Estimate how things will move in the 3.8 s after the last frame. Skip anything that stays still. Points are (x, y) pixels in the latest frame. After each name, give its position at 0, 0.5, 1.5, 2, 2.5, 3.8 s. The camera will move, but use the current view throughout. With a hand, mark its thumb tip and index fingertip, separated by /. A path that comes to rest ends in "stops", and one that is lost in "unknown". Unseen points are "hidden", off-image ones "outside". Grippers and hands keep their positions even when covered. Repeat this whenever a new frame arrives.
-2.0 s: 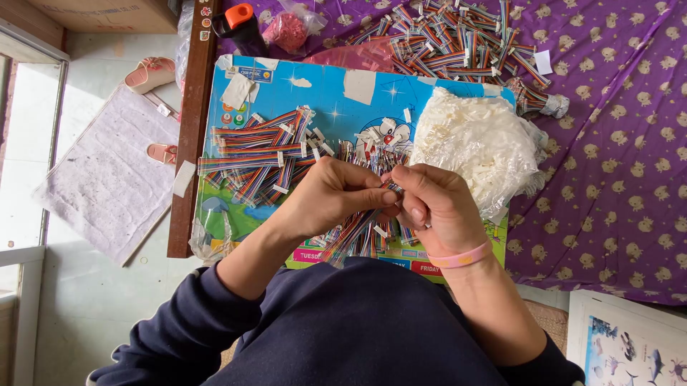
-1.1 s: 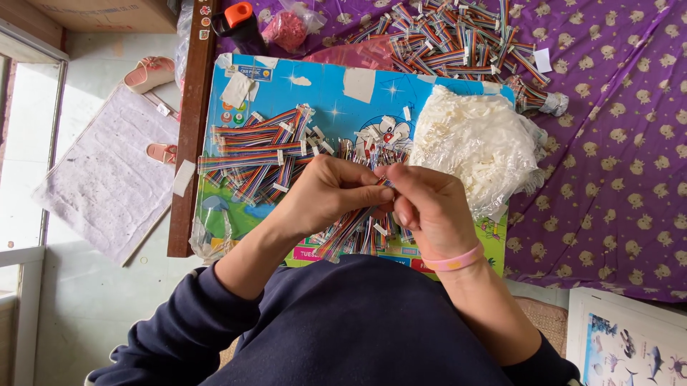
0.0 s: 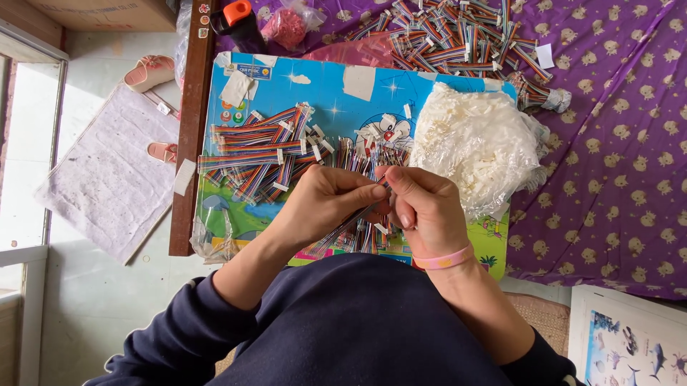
rainbow ribbon cable: (343, 223) (342, 221) (333, 226) (322, 229) stops
handful of white connectors: hidden hidden (414, 222) (427, 231) stops
left hand: (385, 191)/(387, 205) (389, 182)/(394, 192) (378, 213)/(379, 224) (368, 225)/(370, 234) (373, 223)/(372, 232) (379, 220)/(375, 230)
right hand: (391, 168)/(379, 171) (388, 162)/(376, 163) (397, 189)/(382, 191) (392, 216)/(380, 199) (395, 217)/(383, 196) (398, 209)/(384, 193)

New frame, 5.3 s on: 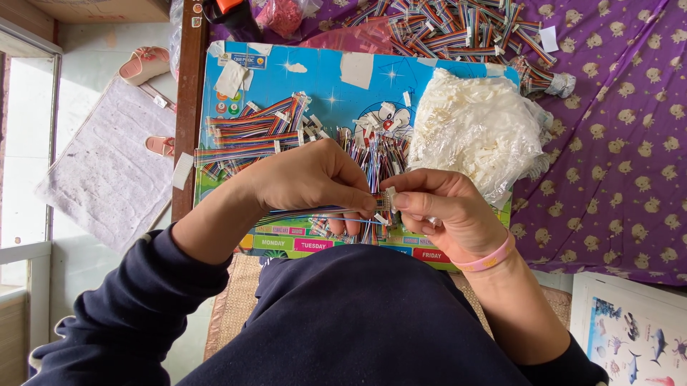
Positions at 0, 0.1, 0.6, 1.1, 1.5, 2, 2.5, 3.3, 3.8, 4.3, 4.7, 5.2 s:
rainbow ribbon cable: (320, 211) (319, 210) (319, 211) (319, 215) (322, 209) (320, 207) (324, 203) (334, 187) (337, 185) (333, 181) (331, 179) (292, 158)
small white plastic connector: (391, 198) (390, 197) (388, 205) (386, 202) (385, 205) (379, 198) (379, 194) (389, 183) (396, 177) (398, 174) (399, 174) (339, 127)
handful of white connectors: (434, 221) (433, 222) (430, 223) (427, 225) (425, 225) hidden hidden (420, 216) hidden hidden hidden (424, 203)
left hand: (374, 210)/(373, 218) (375, 207)/(373, 216) (373, 209)/(372, 219) (374, 211)/(374, 223) (373, 211)/(368, 227) (367, 201)/(368, 223) (370, 199)/(363, 222) (382, 184)/(383, 184) (380, 203)/(388, 198) (374, 191)/(366, 195) (373, 186)/(361, 192) (345, 151)/(348, 160)
right hand: (397, 202)/(385, 186) (394, 202)/(384, 186) (390, 208)/(382, 197) (390, 205)/(382, 196) (389, 208)/(381, 199) (384, 200)/(378, 193) (376, 198)/(374, 194) (393, 182)/(387, 181) (400, 173)/(392, 171) (402, 175)/(397, 172) (403, 176)/(397, 176) (402, 162)/(390, 162)

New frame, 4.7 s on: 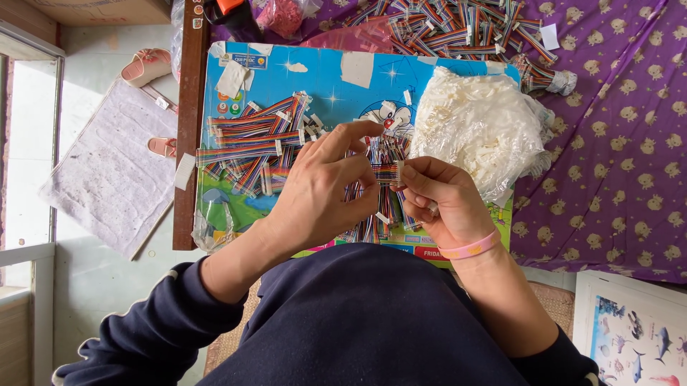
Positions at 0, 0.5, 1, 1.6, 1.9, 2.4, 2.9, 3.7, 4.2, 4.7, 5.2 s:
rainbow ribbon cable: (333, 177) (294, 157) (273, 129) stops
rainbow ribbon cable: hidden hidden hidden (342, 153) (378, 144) (365, 148) (358, 144) (362, 143) (351, 154) (362, 200) (362, 207)
small white plastic connector: (400, 172) (340, 124) (291, 87) stops
handful of white connectors: hidden (426, 201) (429, 200) (409, 218) hidden hidden hidden hidden hidden hidden hidden
left hand: (375, 184)/(363, 190) (346, 149)/(349, 159) (327, 188)/(311, 189) (344, 163)/(349, 169) (386, 195)/(389, 195) (383, 156)/(376, 191) (367, 121)/(372, 146) (373, 171)/(368, 187) (339, 90)/(356, 97) (409, 184)/(384, 212) (404, 187)/(385, 209)
right hand: (404, 173)/(398, 174) (404, 160)/(391, 160) (409, 163)/(396, 163) (384, 188)/(369, 197) (376, 195)/(368, 200) (371, 213)/(380, 227) (377, 216)/(392, 234) (376, 197)/(387, 216) (372, 216)/(371, 228) (394, 161)/(379, 158) (381, 150)/(375, 152)

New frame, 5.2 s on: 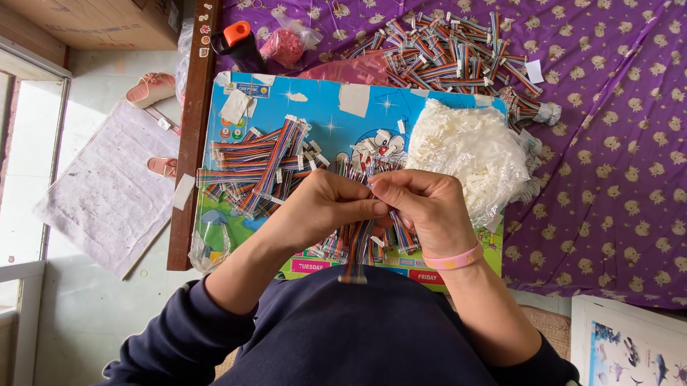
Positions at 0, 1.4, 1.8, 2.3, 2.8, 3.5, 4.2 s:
rainbow ribbon cable: (359, 233) (356, 234) (351, 234) (352, 234) (343, 241) (342, 231) (336, 226)
handful of white connectors: hidden (414, 238) (414, 238) (415, 239) hidden hidden (397, 206)
left hand: (397, 215)/(380, 235) (383, 214)/(362, 234) (381, 212)/(373, 227) (378, 213)/(367, 231) (385, 220)/(378, 235) (375, 204)/(378, 221) (370, 199)/(371, 212)
right hand: (376, 179)/(371, 181) (384, 175)/(400, 216) (388, 180)/(379, 201) (387, 182)/(375, 196) (371, 197)/(368, 199) (378, 178)/(373, 181) (390, 186)/(376, 176)

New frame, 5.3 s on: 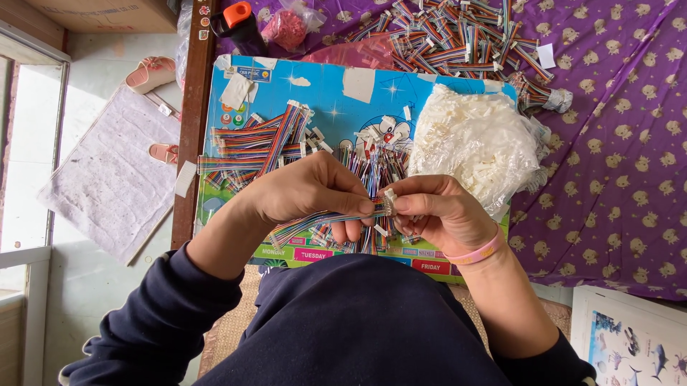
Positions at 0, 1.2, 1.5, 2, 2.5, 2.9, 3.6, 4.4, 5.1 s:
small white plastic connector: (391, 197) (390, 201) (389, 202) (387, 203) (379, 210) (381, 208) (385, 203) (381, 205) (384, 197)
handful of white connectors: (414, 218) hidden hidden hidden (415, 212) (420, 211) (421, 205) stops
left hand: (372, 215)/(373, 222) (373, 209)/(375, 220) (371, 210)/(373, 221) (372, 212)/(376, 222) (368, 219)/(369, 233) (364, 214)/(367, 233) (366, 195)/(365, 203) (368, 198)/(365, 210) (365, 197)/(360, 210)
right hand: (400, 205)/(389, 193) (399, 206)/(387, 197) (397, 209)/(387, 199) (391, 207)/(383, 198) (377, 219)/(373, 212) (379, 212)/(375, 207) (389, 209)/(383, 202) (383, 210)/(377, 203) (384, 205)/(381, 199)

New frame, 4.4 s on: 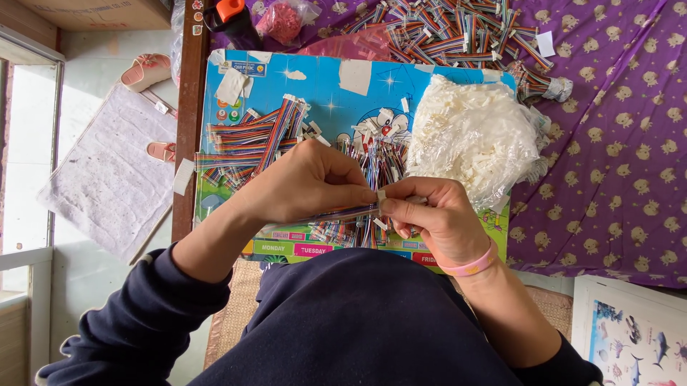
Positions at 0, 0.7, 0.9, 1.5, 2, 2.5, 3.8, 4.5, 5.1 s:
rainbow ribbon cable: (324, 216) (325, 203) (325, 198) (320, 188) (316, 195) (262, 148) stops
rainbow ribbon cable: hidden hidden hidden hidden hidden hidden (353, 155) (337, 203) (346, 221)
small white plastic connector: (381, 199) (384, 192) (384, 189) (386, 184) (377, 188) (305, 134) stops
handful of white connectors: (418, 199) (417, 199) (414, 197) (409, 208) (403, 215) (422, 200) hidden hidden hidden
left hand: (367, 193)/(365, 204) (364, 192)/(360, 205) (368, 193)/(362, 202) (369, 195)/(361, 191) (376, 196)/(360, 201) (332, 180)/(318, 177) (376, 195)/(379, 214) (363, 145)/(365, 158) (386, 186)/(381, 203)
right hand: (383, 204)/(376, 197) (383, 200)/(381, 193) (384, 194)/(382, 190) (390, 186)/(385, 182) (386, 191)/(378, 185) (413, 169)/(401, 169) (370, 209)/(370, 222) (386, 181)/(374, 192) (389, 161)/(378, 161)

